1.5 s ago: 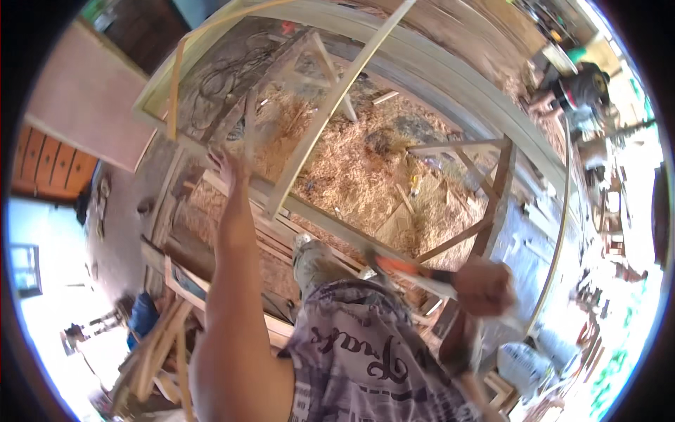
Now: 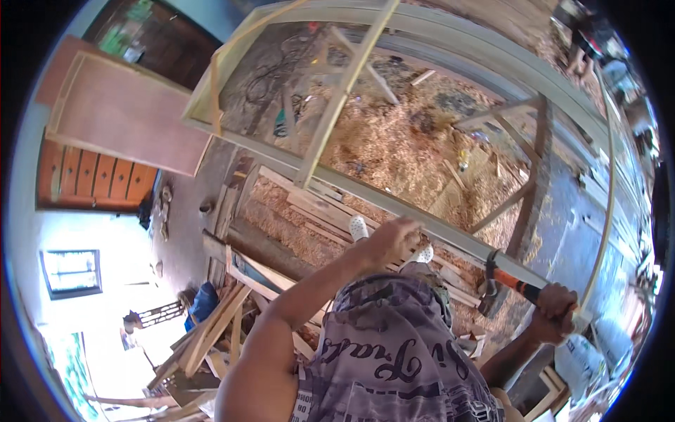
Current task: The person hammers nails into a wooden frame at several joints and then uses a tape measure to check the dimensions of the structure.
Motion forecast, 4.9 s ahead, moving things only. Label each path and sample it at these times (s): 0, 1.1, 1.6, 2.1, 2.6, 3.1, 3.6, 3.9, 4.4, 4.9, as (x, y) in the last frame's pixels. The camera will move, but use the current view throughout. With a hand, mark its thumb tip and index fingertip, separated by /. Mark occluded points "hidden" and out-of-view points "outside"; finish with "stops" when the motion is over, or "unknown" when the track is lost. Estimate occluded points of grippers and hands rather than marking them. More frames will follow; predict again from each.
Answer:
orange and black claw hammer: (514, 283) (226, 267) (200, 218) (166, 191) (151, 141) (171, 83) (220, 53) (217, 41) (242, 18) (267, 12)
left hand: (421, 246)/(425, 223) (211, 279)/(214, 279) (181, 218)/(184, 228) (157, 199)/(158, 203) (150, 136)/(145, 139) (167, 79)/(165, 74) (205, 30)/(208, 30) (244, 10)/(247, 11) (312, 7)/(313, 9) (343, 23)/(342, 25)
right hand: (575, 310)/(559, 313) (367, 192)/(369, 180) (404, 198)/(407, 191) (251, 100)/(253, 87) (154, 144)/(160, 133) (173, 89)/(178, 90) (215, 52)/(217, 59) (215, 39)/(216, 43) (240, 13)/(242, 20) (263, 6)/(267, 15)

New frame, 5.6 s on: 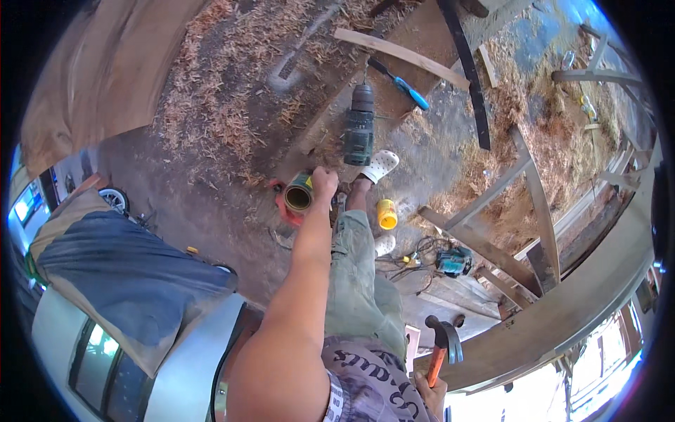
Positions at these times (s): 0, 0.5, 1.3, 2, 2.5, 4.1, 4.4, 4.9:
orange and black claw hammer: (436, 365) (419, 387) (450, 397) (478, 402) (377, 408) (450, 394) (484, 390) (515, 378)
long thin pale wooden strip: (651, 240) (651, 240) (640, 232) (615, 219) (570, 300) (544, 364) (543, 388) (578, 358)
left hand: (331, 174)/(329, 171) (363, 198)/(359, 203) unknown
right hand: (420, 375)/(418, 387) (413, 391)/(414, 386) (443, 402)/(430, 399) (481, 403)/(474, 397) (376, 408)/(378, 406) (451, 394)/(446, 393) (483, 390)/(479, 390) (514, 376)/(510, 379)

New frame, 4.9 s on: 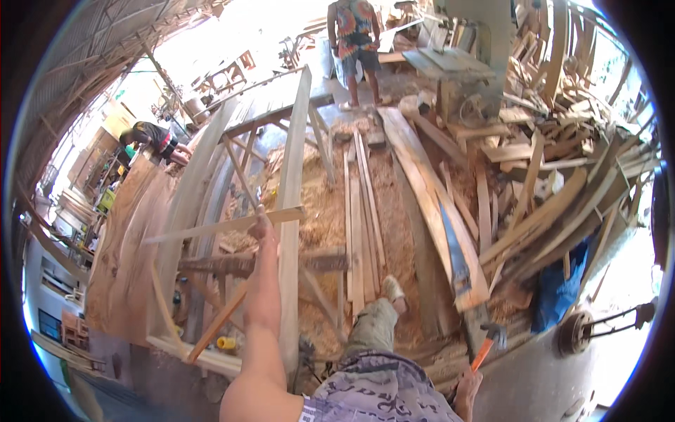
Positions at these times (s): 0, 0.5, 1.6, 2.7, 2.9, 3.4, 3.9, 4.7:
orange and black claw hammer: (480, 359) (477, 220) (315, 136) (315, 135) (316, 135) (318, 140) (316, 136) (326, 118)
long thin pale wooden strip: (224, 226) (228, 194) (243, 135) (239, 137) (242, 136) (243, 136) (243, 134) (242, 123)
left hand: (256, 207)/(261, 221) (269, 188)/(269, 206) (278, 149)/(281, 159) (282, 147)/(285, 156) (283, 149)/(284, 160) (281, 146)/(282, 158) (281, 145)/(286, 155) (295, 136)/(293, 134)
right hand: (467, 361)/(464, 374) (469, 232)/(476, 242) (307, 145)/(311, 146) (308, 145)/(310, 145) (308, 145)/(310, 146) (311, 147)/(313, 148) (308, 144)/(309, 145) (318, 123)/(320, 126)

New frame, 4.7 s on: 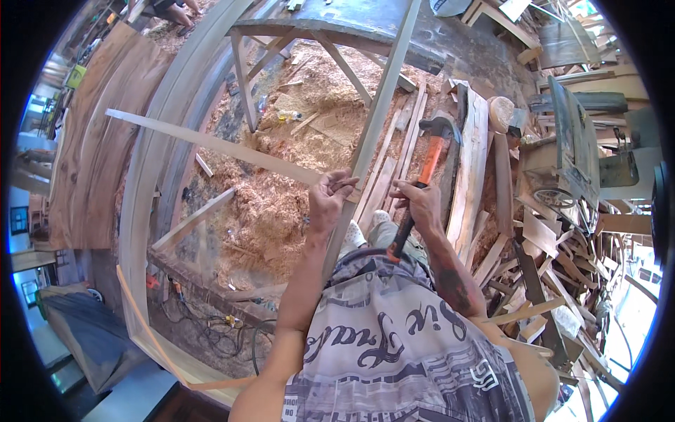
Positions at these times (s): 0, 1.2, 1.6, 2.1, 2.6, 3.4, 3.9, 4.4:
orange and black claw hammer: (422, 181) (412, 230) (422, 222) (425, 231) (405, 221) (417, 221) (419, 214) (406, 223)
long thin pale wooden strip: (234, 150) (217, 154) (214, 156) (219, 158) (184, 149) (204, 155) (204, 155) (231, 152)
left hand: (348, 185)/(344, 172) (357, 193)/(361, 191) (354, 186)/(361, 178) (326, 152)/(326, 158) (335, 158)/(330, 161) outside (278, 56)/(274, 60) (315, 149)/(313, 154)
right hand: (403, 184)/(402, 187) (409, 243)/(407, 245) (424, 237)/(417, 245) (421, 253)/(421, 249) (425, 236)/(419, 242) (423, 232)/(421, 246) (423, 224)/(419, 239) (423, 243)/(418, 243)

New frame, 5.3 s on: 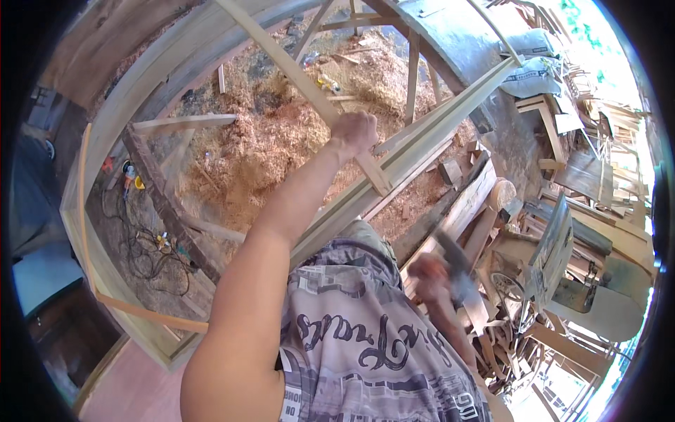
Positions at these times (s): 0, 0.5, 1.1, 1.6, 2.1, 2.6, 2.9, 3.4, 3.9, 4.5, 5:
orange and black claw hammer: (438, 268) (407, 225) (437, 217) (470, 217) (488, 222) (459, 212) (426, 237) (443, 230) (458, 224) (412, 246) (276, 276)
long thin pale wooden strip: (298, 79) (293, 74) (285, 66) (276, 69) (281, 68) (280, 69) (272, 60) (259, 40) stops
left hand: (365, 132)/(359, 136) (365, 127)/(359, 131) (364, 123)/(358, 125) (361, 131)/(354, 135) (361, 130)/(355, 135) (360, 136)/(352, 137) (374, 193)/(374, 168) (366, 198)/(372, 176) (347, 212)/(318, 173) (273, 297)/(238, 287) (251, 339)/(248, 328)
right hand: (431, 263)/(424, 270) (424, 245)/(419, 257) (437, 232)/(419, 250) (449, 234)/(442, 247) (478, 232)/(457, 241) (456, 214)/(439, 234) (430, 245)/(438, 230) (432, 262)/(434, 261) (450, 235)/(452, 243) (417, 254)/(420, 248) (287, 281)/(285, 276)

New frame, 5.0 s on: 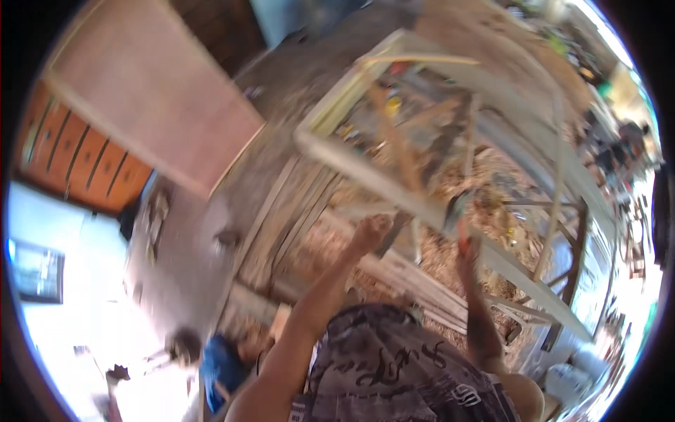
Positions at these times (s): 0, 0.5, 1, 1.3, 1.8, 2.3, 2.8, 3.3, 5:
orange and black claw hammer: (462, 234) (431, 199) (434, 203) (407, 154) (377, 130) (370, 124) (363, 77) (374, 82) hidden
left hand: (389, 225)/(387, 221) (244, 306)/(245, 306) (245, 175)/(247, 176) (231, 152)/(233, 155) (219, 121)/(219, 124) (254, 80)/(253, 83) (281, 50)/(279, 53) (334, 27)/(332, 30) (342, 20)/(340, 21)
right hand: (460, 244)/(464, 241) (420, 200)/(428, 197) (425, 207)/(439, 213) (403, 153)/(405, 168) (372, 119)/(384, 136) (368, 117)/(376, 127) (357, 74)/(363, 82) (369, 79)/(372, 86) (403, 2)/(409, 1)

